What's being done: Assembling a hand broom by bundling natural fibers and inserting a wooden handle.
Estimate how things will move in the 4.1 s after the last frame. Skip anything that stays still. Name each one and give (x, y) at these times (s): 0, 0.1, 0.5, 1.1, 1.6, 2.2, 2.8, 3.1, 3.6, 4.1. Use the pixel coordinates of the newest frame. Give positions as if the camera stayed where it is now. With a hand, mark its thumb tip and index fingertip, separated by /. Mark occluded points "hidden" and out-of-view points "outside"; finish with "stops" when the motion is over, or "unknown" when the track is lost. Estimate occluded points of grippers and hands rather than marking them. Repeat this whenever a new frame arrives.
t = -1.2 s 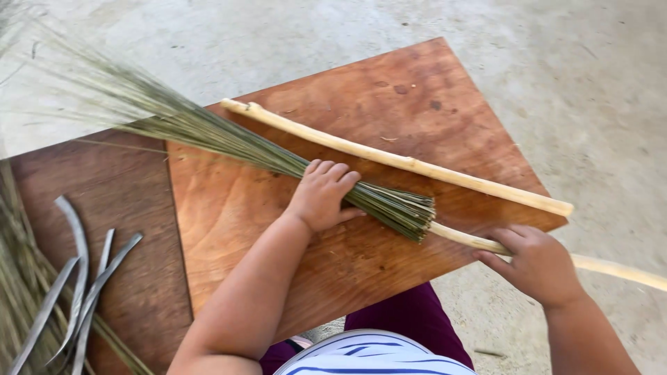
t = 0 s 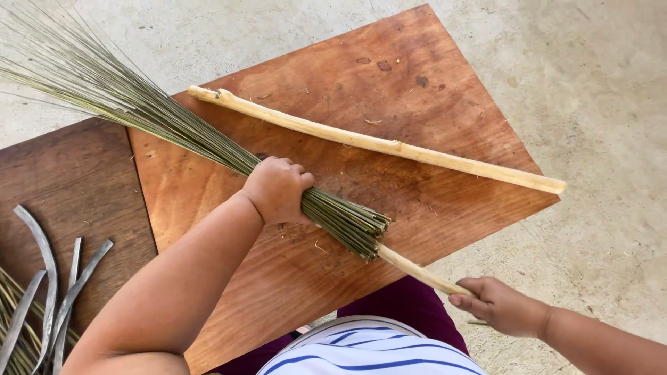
green fiber bundle with black band: (271, 175) (270, 174) (269, 175) (199, 101) (162, 75) (180, 47) (158, 84) (175, 97) (182, 123) (138, 132)
pale wooden stick: (443, 285) (440, 286) (443, 286) (404, 271) (432, 271) (434, 261) (419, 262) (428, 259) (432, 266) (429, 277)
left hand: (318, 224)/(298, 188) (318, 224)/(298, 189) (317, 221)/(297, 191) (159, 99)/(208, 71) (125, 30)/(136, 26) outside/(147, 1) (127, 38)/(135, 46) (142, 47)/(145, 50) (156, 83)/(147, 74) (88, 73)/(74, 53)
right hand: (446, 298)/(458, 312) (444, 301)/(457, 314) (443, 302)/(460, 313) (414, 283)/(415, 298) (447, 307)/(432, 284) (442, 289)/(450, 297) (418, 296)/(431, 306) (430, 284)/(439, 295) (448, 288)/(444, 303) (444, 303)/(444, 324)

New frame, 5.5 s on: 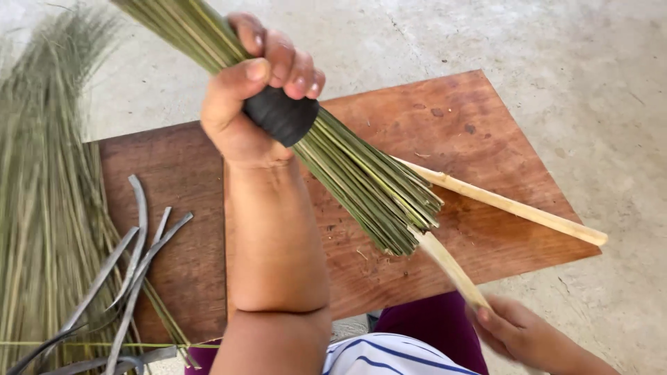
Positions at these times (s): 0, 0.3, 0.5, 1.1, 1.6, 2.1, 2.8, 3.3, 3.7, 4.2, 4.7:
green fiber bundle with black band: (279, 111) (302, 106) (293, 135) (328, 116) (275, 89) (327, 150) (273, 139) (228, 147) (279, 133) (302, 164) (320, 187)
pale wooden stick: (471, 294) (479, 265) (450, 300) (474, 278) (466, 282) (504, 286) (467, 255) (453, 292) (460, 279) (483, 285) (497, 299)
left hand: (256, 60)/(251, 51) (284, 59)/(270, 48) (274, 91)/(264, 70) (319, 78)/(304, 60) (229, 42)/(256, 28) (244, 50)/(250, 76) (259, 103)/(257, 107) (192, 98)/(193, 101) (246, 93)/(250, 87) (245, 108)/(246, 119) (219, 121)/(180, 118)
right hand: (472, 306)/(475, 323) (476, 274)/(481, 274) (450, 302)/(454, 320) (465, 281)/(473, 282) (445, 294)/(456, 295) (484, 292)/(500, 291) (462, 277)/(474, 265) (440, 301)/(451, 312) (446, 299)/(453, 300) (472, 296)/(487, 289) (490, 306)/(513, 303)

